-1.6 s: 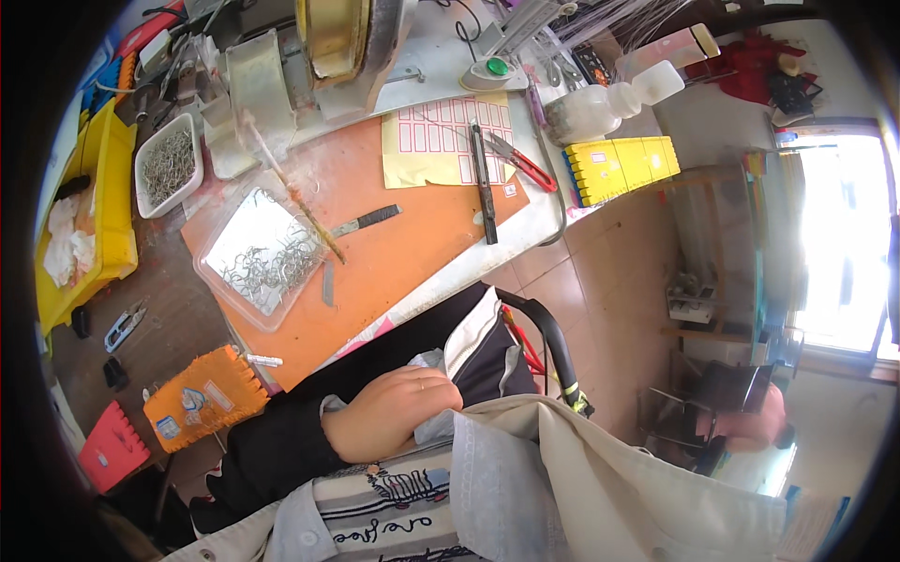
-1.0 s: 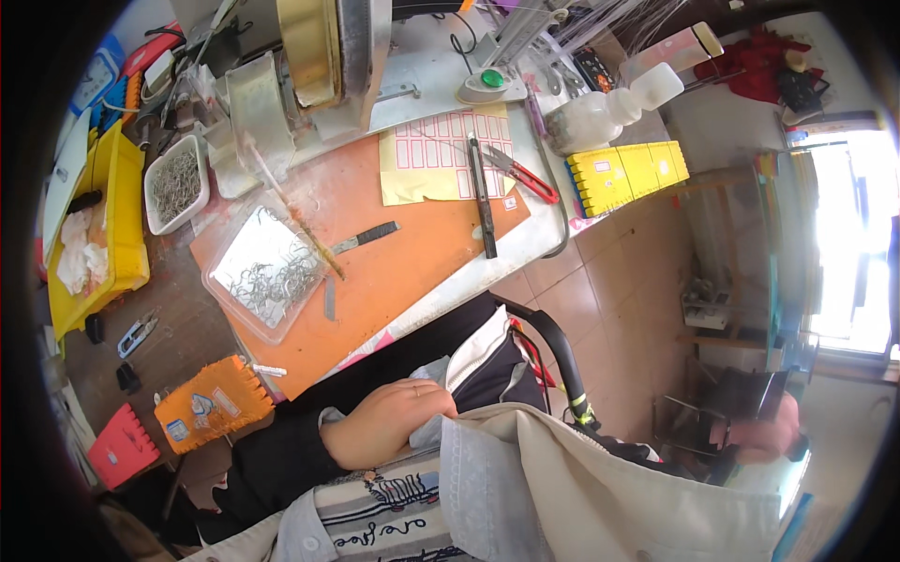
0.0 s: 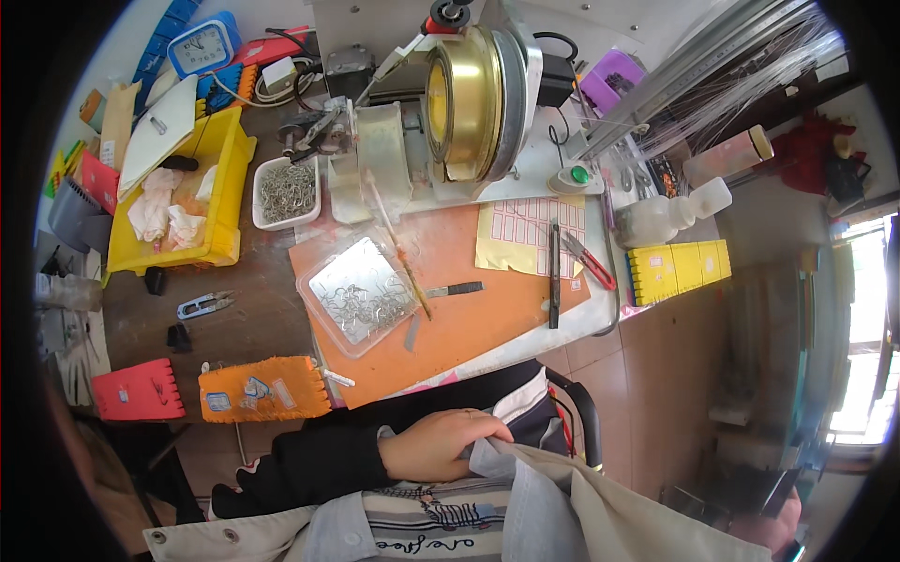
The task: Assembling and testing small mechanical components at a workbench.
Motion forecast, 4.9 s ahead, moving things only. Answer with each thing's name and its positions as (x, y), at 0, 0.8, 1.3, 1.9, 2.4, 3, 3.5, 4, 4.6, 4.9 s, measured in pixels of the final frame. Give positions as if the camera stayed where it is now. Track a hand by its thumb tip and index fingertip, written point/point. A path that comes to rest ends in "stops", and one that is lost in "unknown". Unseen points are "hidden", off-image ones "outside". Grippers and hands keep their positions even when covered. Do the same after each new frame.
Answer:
clear fishing line with small hook: hidden (368, 217) (375, 218) (400, 194) (412, 209) (459, 90) (434, 109) (503, 140) (633, 286) (631, 284)
left hand: (484, 462)/(510, 440) (238, 317)/(237, 344) (316, 243)/(315, 237) (391, 234)/(373, 194) (391, 226)/(389, 212) (327, 65)/(322, 51) (426, 120)/(423, 107) (400, 138)/(393, 108) (600, 294)/(626, 269) (601, 285)/(617, 272)
right hand: (583, 478)/(589, 477) (398, 235)/(374, 218) (429, 196)/(432, 185) (431, 176)/(397, 184) (428, 183)/(393, 180) (556, 168)/(564, 138) (470, 123)/(468, 111) (571, 171)/(578, 157) (611, 294)/(650, 261) (609, 302)/(659, 259)

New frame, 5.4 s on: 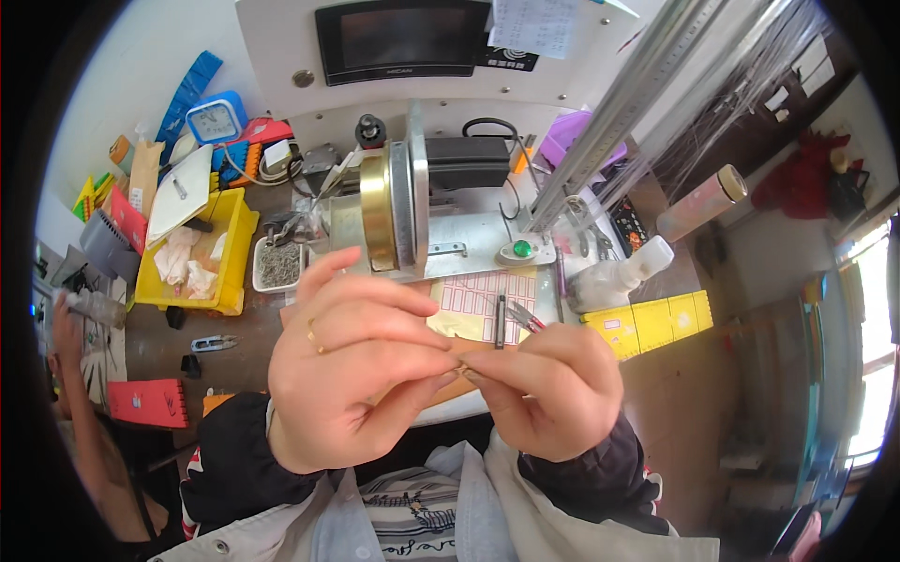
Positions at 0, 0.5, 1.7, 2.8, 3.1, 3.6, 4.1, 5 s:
clear fishing line with small hook: (461, 365) (280, 284) (157, 302) (604, 411) (666, 352) (655, 339) hidden hidden
left hand: (425, 364)/(434, 366) (267, 283)/(267, 283) (129, 303)/(136, 290) (598, 413)/(611, 404) (588, 380)/(617, 344) (574, 383)/(607, 347) (583, 374)/(605, 337) (342, 330)/(339, 321)
right hand: (476, 362)/(474, 347) (557, 222)/(572, 191) (462, 445)/(447, 426) (594, 416)/(610, 414) (684, 355)/(682, 357) (671, 337)/(671, 340) (676, 363)/(685, 361) (477, 386)/(479, 366)

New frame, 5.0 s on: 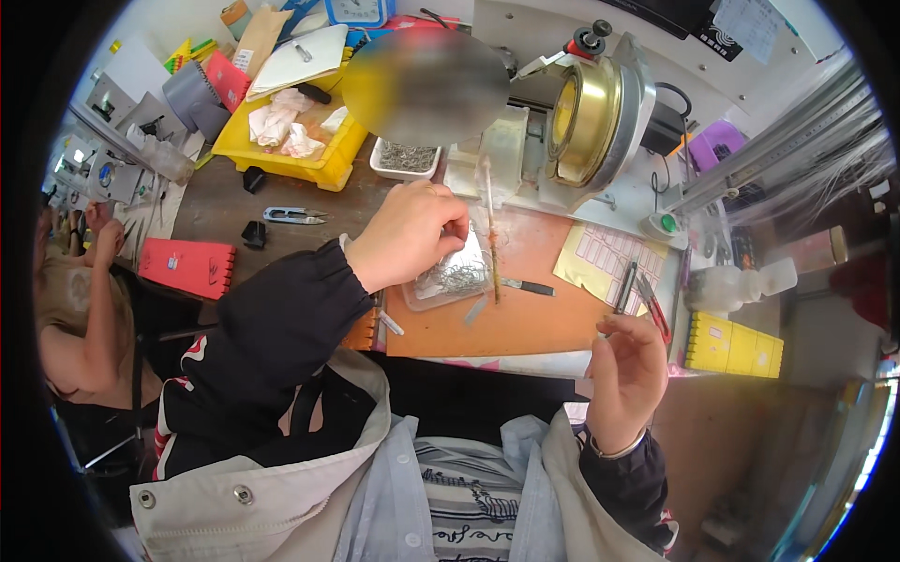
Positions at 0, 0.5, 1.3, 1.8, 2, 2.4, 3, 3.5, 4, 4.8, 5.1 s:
small metal fishhook: hidden (480, 265) (482, 53) (472, 72) (492, 86) (503, 96) (505, 106) (507, 116) (500, 123) hidden hidden
left hand: (455, 244)/(456, 232) (471, 270)/(462, 243) (458, 58)/(464, 33) (451, 67)/(456, 56) (467, 78)/(469, 67) (483, 90)/(479, 79) (483, 98)/(480, 82) (482, 107)/(481, 86) (446, 189)/(410, 101) (429, 183)/(437, 143) (390, 166)/(392, 143)
right hand: (593, 345)/(606, 323) (488, 285)/(499, 268) (495, 192)/(486, 179) (518, 124)/(510, 127) (511, 128)/(507, 132) (507, 162)/(507, 163) (507, 146)/(505, 145) (509, 116)/(511, 125) (510, 118)/(512, 124) (460, 216)/(485, 179) (711, 243)/(757, 221)

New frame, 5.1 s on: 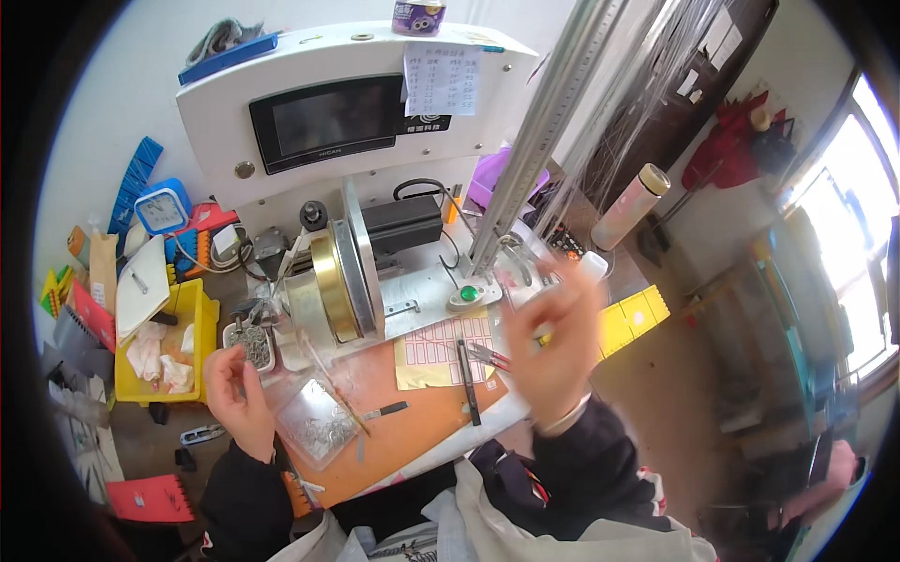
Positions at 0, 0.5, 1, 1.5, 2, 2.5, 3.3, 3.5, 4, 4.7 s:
clear fishing line: hidden (592, 300) (458, 373) (384, 383) (399, 378) (378, 370) (344, 287) (344, 273) (329, 280) (320, 301)
left hand: (247, 368)/(238, 350) (246, 383)/(235, 346) (446, 415)/(457, 385) (370, 399)/(373, 388) (356, 393)/(353, 385) (345, 376)/(337, 371) (326, 295)/(313, 273) (331, 287)/(325, 274) (303, 294)/(302, 285) (242, 316)/(238, 315)
right hand: (493, 312)/(520, 274) (616, 314)/(587, 292) (471, 356)/(449, 329) (569, 359)/(579, 315) (434, 379)/(432, 365) (408, 360)/(397, 353) (369, 273)/(363, 269) (367, 273)/(362, 272) (372, 274)/(366, 269) (448, 266)/(450, 258)

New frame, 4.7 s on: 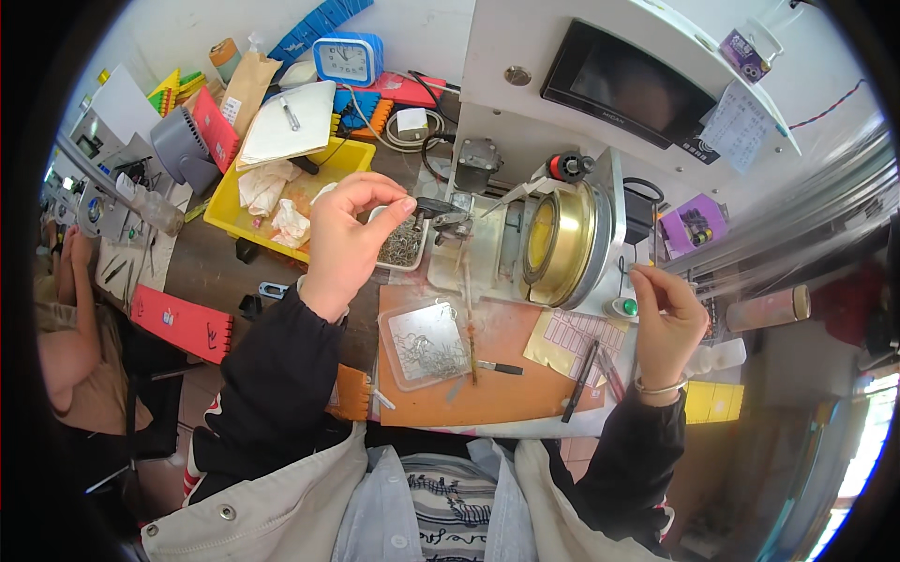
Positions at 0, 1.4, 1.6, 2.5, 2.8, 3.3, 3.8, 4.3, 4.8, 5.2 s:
clear fishing line: (506, 239) (581, 269) (580, 269) hidden hidden hidden hidden hidden hidden hidden
left hand: (408, 208)/(402, 203) (407, 241)/(436, 195) (409, 241)/(439, 197) (431, 227)/(442, 175) (451, 167)/(470, 154) (475, 207)/(471, 209) (440, 296)/(449, 283) (470, 204)/(481, 193) (446, 278)/(468, 266) (462, 289)/(478, 284)
right hand: (634, 276)/(640, 270) (691, 289)/(691, 290) (681, 289)/(681, 289) (458, 293)/(488, 250) (470, 227)/(468, 211) (495, 219)/(485, 218) (477, 255)/(469, 269) (491, 219)/(480, 222) (479, 274)/(467, 285) (492, 361)/(491, 338)

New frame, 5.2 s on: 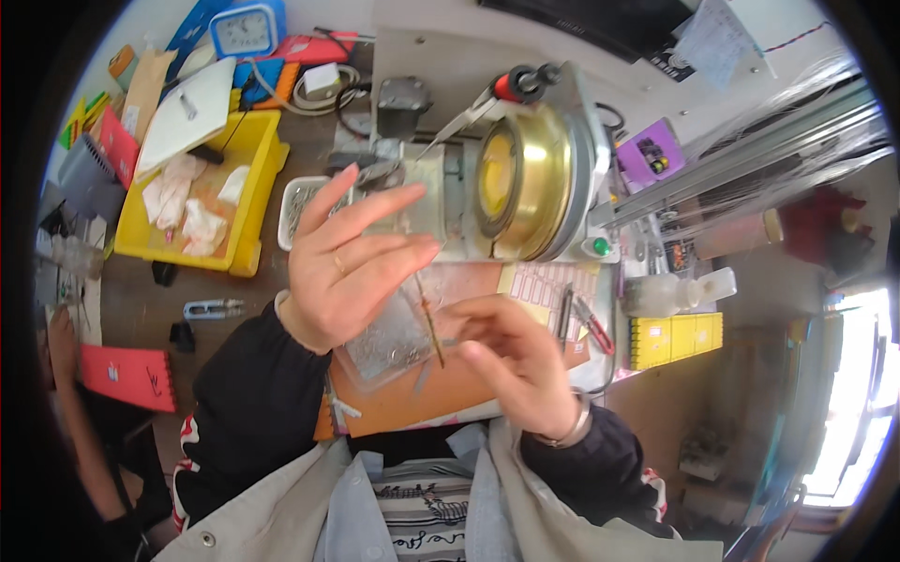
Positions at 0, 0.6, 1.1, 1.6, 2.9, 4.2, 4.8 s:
thin glue applicator stick with white tip: (425, 306) (433, 312) (463, 287) (459, 299) (423, 321) stops
left hand: (404, 260)/(422, 250) (394, 235)/(411, 236) (391, 233)/(408, 232) (396, 244)/(408, 240) (383, 242)/(391, 241) (395, 257)/(409, 255) (399, 261)/(407, 254)
right hand: (459, 340)/(452, 313) (442, 331)/(426, 303) (443, 288)/(438, 257) (471, 321)/(458, 294) (605, 290)/(615, 245) (576, 315)/(609, 271) (572, 313)/(607, 276)

